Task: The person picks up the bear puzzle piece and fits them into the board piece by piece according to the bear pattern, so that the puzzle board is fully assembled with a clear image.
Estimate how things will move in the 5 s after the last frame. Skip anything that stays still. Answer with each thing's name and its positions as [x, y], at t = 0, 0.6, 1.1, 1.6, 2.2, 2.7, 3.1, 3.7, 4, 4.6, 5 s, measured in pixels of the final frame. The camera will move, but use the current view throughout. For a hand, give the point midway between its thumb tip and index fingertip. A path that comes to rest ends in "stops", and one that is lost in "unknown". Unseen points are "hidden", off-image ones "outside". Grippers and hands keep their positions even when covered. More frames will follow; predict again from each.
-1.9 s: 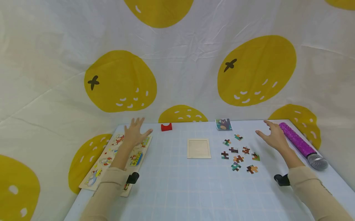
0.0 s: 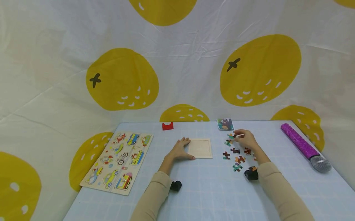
teal and peach jigsaw piece: [232, 136] [215, 134] [206, 135] [198, 149] [201, 155] [203, 155] [203, 155] [201, 156] [201, 158] [203, 153] [203, 154]
right hand: [235, 136] [218, 132] [209, 134] [200, 148] [202, 155] [203, 157] [203, 155] [202, 157] [202, 159] [203, 154] [204, 154]

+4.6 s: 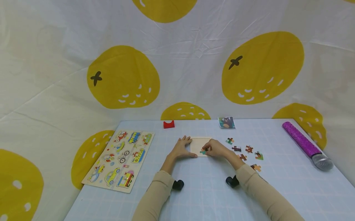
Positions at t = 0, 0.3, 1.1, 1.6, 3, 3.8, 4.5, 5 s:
green and dark jigsaw piece: [230, 141] [230, 141] [230, 141] [230, 141] [220, 128] [215, 130] [203, 132] [198, 134]
right hand: [204, 152] [206, 153] [207, 149] [231, 141] [221, 128] [216, 130] [203, 132] [199, 135]

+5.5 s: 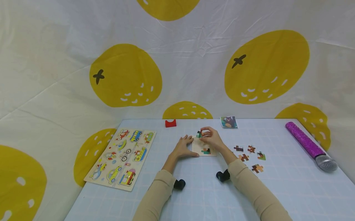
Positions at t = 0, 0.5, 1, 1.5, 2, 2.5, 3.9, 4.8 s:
green and dark jigsaw piece: [200, 134] [199, 133] [198, 142] stops
dark purple jigsaw piece: [239, 149] [239, 149] [239, 149] [239, 149] [239, 148] [238, 148] [226, 131] [213, 131]
right hand: [201, 135] [202, 133] [200, 138] [199, 145] [213, 139] [240, 150] [227, 130] [213, 131]

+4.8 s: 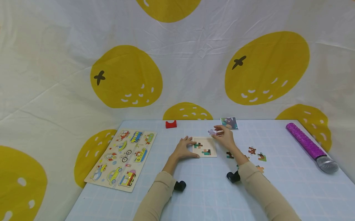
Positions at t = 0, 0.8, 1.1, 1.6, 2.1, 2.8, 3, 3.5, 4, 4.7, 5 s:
dark purple jigsaw piece: [213, 132] [209, 140] stops
reddish brown jigsaw piece: [252, 150] [252, 150] [252, 150] [252, 150] [252, 150] [252, 150] [252, 150] [252, 150] [251, 147] [233, 128] [230, 132]
right hand: [213, 132] [209, 139] [205, 141] [208, 142] [208, 145] [209, 141] [217, 139] [251, 147] [253, 148] [239, 128] [231, 127]

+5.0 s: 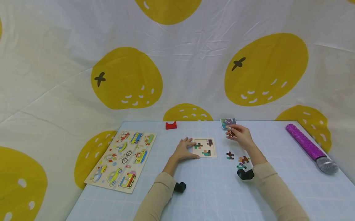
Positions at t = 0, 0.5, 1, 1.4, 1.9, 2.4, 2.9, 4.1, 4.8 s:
reddish brown jigsaw piece: [230, 133] [212, 134] [204, 135] [201, 136] [202, 138] [204, 140] stops
left hand: [198, 150] [198, 150] [196, 140] [204, 137] [204, 139] [206, 143] stops
right hand: [231, 128] [210, 133] [206, 133] [206, 133] [209, 141] stops

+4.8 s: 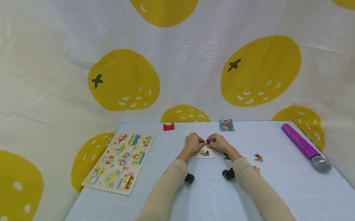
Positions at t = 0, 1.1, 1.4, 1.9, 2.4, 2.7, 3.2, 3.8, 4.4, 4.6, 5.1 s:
dark brown and teal jigsaw piece: [226, 156] [226, 156] [226, 156] [226, 156] [226, 156] [226, 156] [226, 156] [226, 156] [227, 155] [227, 155] [221, 133]
left hand: [205, 144] [201, 143] [201, 143] [195, 147] [194, 146] [194, 146] [195, 147] stops
right hand: [207, 144] [207, 144] [207, 144] [208, 143] [210, 142] [205, 143] [208, 143] [215, 141] [228, 157] [228, 155] [222, 132]

